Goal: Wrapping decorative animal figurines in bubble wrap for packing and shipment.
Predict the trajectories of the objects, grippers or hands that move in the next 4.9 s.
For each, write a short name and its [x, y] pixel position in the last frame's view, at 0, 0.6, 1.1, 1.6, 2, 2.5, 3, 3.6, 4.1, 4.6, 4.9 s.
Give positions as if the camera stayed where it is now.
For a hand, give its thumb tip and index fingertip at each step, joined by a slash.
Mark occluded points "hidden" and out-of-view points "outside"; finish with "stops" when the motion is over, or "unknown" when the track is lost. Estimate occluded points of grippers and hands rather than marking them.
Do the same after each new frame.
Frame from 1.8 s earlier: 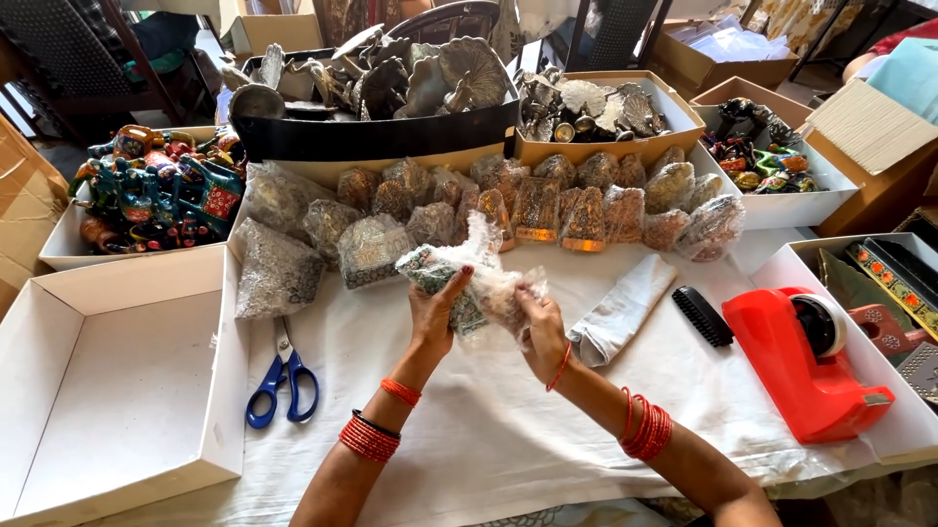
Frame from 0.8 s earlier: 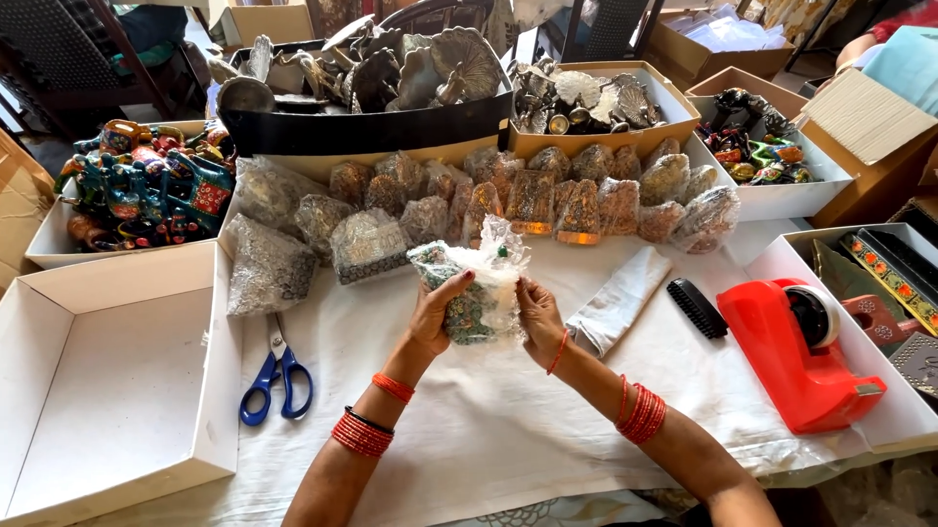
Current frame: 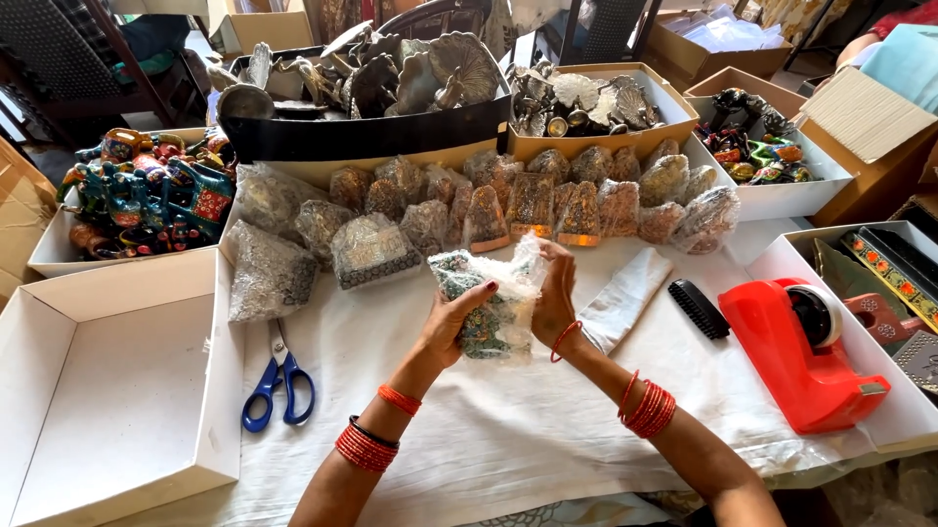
green figurine in bubble wrap: [485, 303] [486, 309] [478, 307] [478, 304] [473, 302] [479, 303] [486, 312] [490, 310] [463, 289] stops
left hand: [491, 286]/[486, 270] [493, 296]/[487, 278] [484, 287]/[486, 281] [478, 286]/[482, 276] [486, 299]/[478, 274] [500, 312]/[491, 281] [506, 329]/[500, 285] [517, 328]/[512, 280] [459, 270]/[465, 266] stops
right hand: [534, 278]/[554, 239] [533, 298]/[534, 230] [519, 310]/[515, 303] [498, 330]/[488, 313] [546, 308]/[531, 297] [537, 291]/[529, 285] [538, 301]/[508, 299] [556, 306]/[521, 285] [494, 340]/[521, 298] [482, 366]/[486, 365] [491, 375]/[492, 373]

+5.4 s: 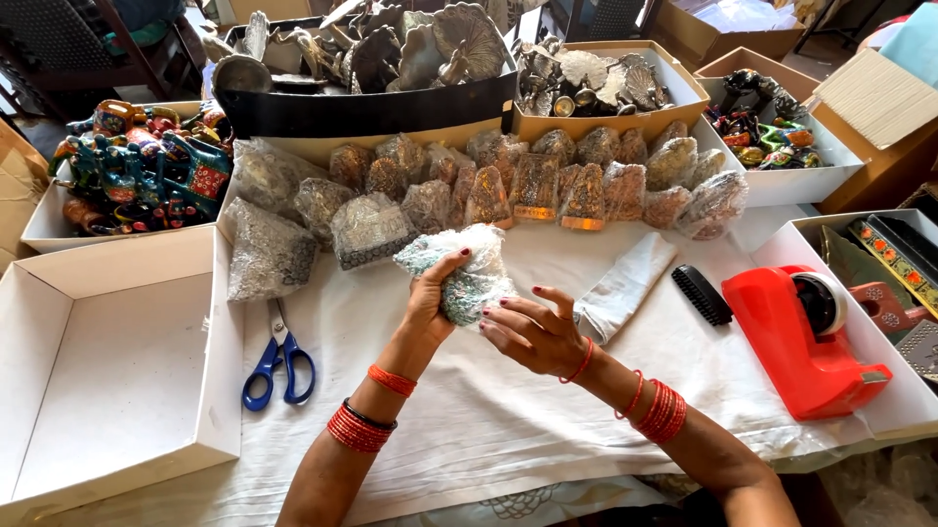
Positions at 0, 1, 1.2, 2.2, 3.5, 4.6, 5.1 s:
left hand: [461, 253]/[467, 249] [470, 262]/[474, 259] [472, 264]/[474, 259] [477, 266]/[479, 263] [476, 274]/[461, 260] [461, 269]/[447, 262] [471, 278]/[458, 272]
right hand: [488, 333]/[481, 330] [492, 339]/[484, 328] [497, 333]/[490, 325] [494, 343]/[481, 353] [499, 323]/[514, 282] [497, 334]/[495, 316] [511, 342]/[503, 319]

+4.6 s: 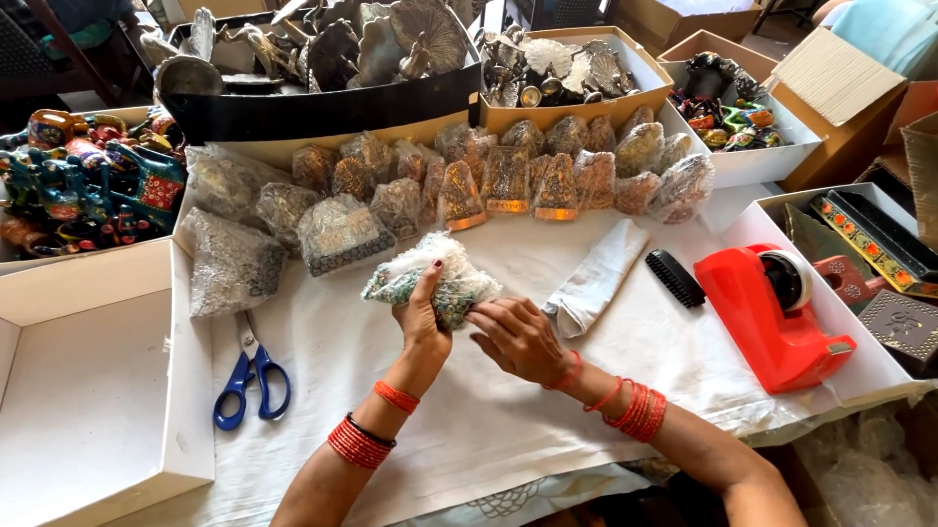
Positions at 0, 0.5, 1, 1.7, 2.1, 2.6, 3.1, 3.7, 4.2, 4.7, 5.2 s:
green figurine in bubble wrap: [432, 283] [437, 288] [418, 327] [442, 326] [488, 291] [494, 290] [497, 292] [494, 291] [497, 288] [504, 284] [519, 305]
left hand: [434, 266]/[420, 259] [445, 274]/[431, 268] [433, 314]/[414, 302] [453, 317]/[432, 303] [501, 281]/[483, 271] [508, 279]/[492, 270] [509, 280]/[490, 270] [510, 280]/[491, 270] [513, 278]/[494, 268] [526, 278]/[513, 268] [539, 291]/[531, 283]
right hand: [474, 329]/[470, 311] [488, 336]/[479, 314] [769, 299]/[751, 268] [843, 342]/[830, 330] [869, 327]/[856, 335] [895, 345]/[876, 351] [897, 369]/[881, 376] [867, 361]/[856, 363] [874, 366]/[864, 371] [853, 399]/[837, 403] [629, 326]/[618, 329]

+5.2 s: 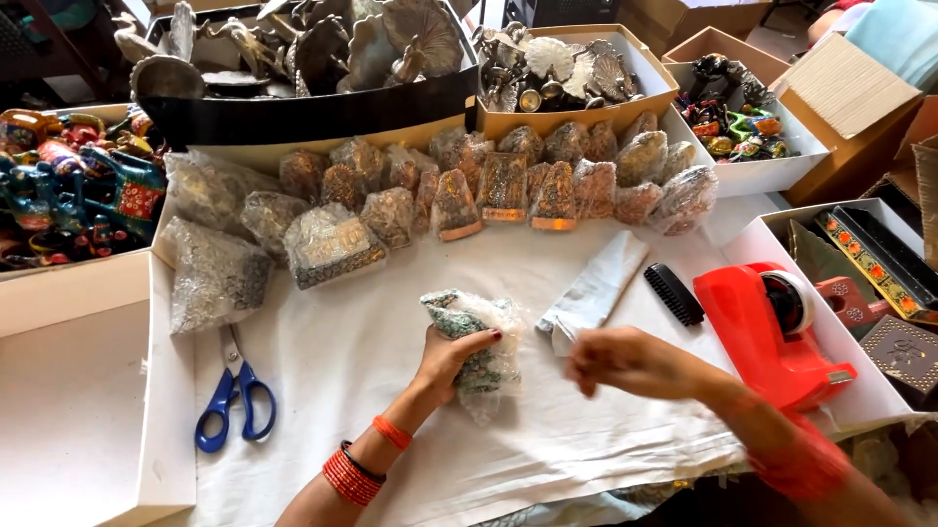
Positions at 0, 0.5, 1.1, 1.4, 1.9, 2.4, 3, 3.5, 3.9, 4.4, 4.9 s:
left hand: [495, 332]/[489, 321] [501, 332]/[497, 326] [501, 336]/[500, 326] [500, 337]/[499, 328] [508, 342]/[504, 330] [509, 342]/[506, 329] [509, 343]/[506, 328] [508, 343]/[504, 323] stops
right hand: [583, 377]/[572, 379] [506, 320]/[498, 325] [500, 325]/[497, 325] [500, 327]/[496, 323] [502, 325]/[501, 321] [495, 322]/[500, 289] [498, 324]/[502, 263] [501, 326]/[497, 282] [515, 309]/[501, 282] [513, 311]/[500, 285] [497, 324]/[485, 277]

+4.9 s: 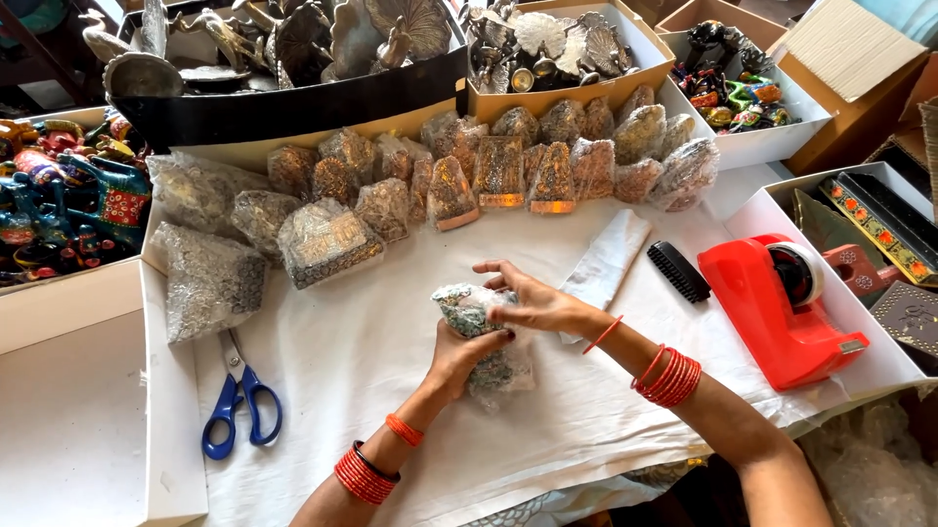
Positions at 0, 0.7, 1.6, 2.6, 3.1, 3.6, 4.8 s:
green figurine in bubble wrap: [484, 338] [483, 322] [470, 324] [482, 330] [481, 329] [480, 332] [472, 275]
left hand: [505, 334]/[499, 312] [503, 336]/[487, 306] [479, 311]/[473, 297] [498, 322]/[490, 308] [500, 324]/[492, 311] [497, 323]/[487, 309] [437, 256]/[446, 242]
right hand: [491, 318]/[477, 270] [570, 352]/[553, 296] [897, 404]/[904, 390] [860, 339]/[856, 329] [890, 349]/[880, 350] [863, 377]/[848, 380] [517, 483]/[509, 483]

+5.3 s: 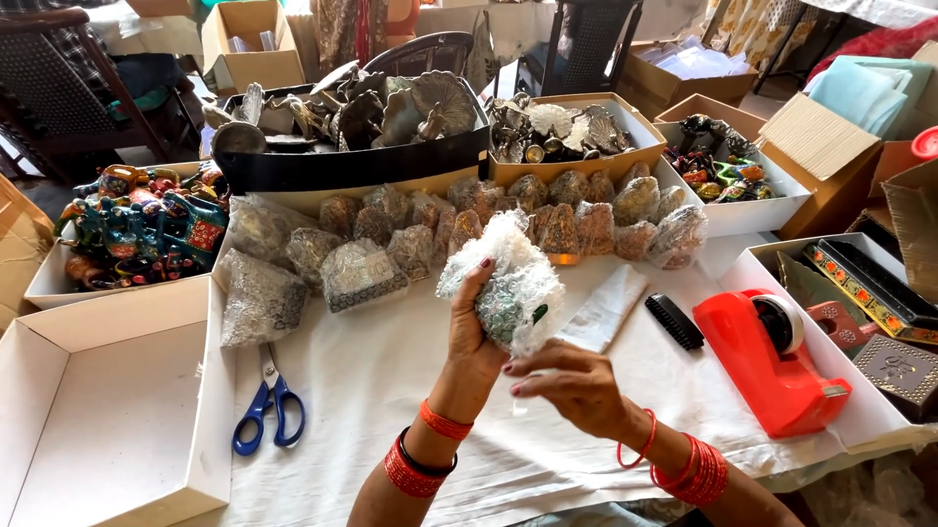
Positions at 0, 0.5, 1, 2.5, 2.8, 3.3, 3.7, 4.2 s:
green figurine in bubble wrap: [504, 285] [489, 282] [477, 279] [505, 295] [500, 289] [504, 293] [474, 352] [469, 362]
left hand: [484, 268]/[501, 258] [481, 268]/[495, 259] [474, 268]/[476, 260] [548, 308]/[497, 274] [505, 279]/[496, 264] [504, 280]/[507, 266] [460, 377]/[484, 331] [447, 393]/[472, 340]
right hand: [525, 393]/[516, 393] [553, 327]/[549, 312] [547, 325]/[539, 308] [558, 306]/[529, 296] [546, 324]/[545, 290] [522, 353]/[530, 314] [544, 340]/[538, 323] [500, 359]/[487, 337]

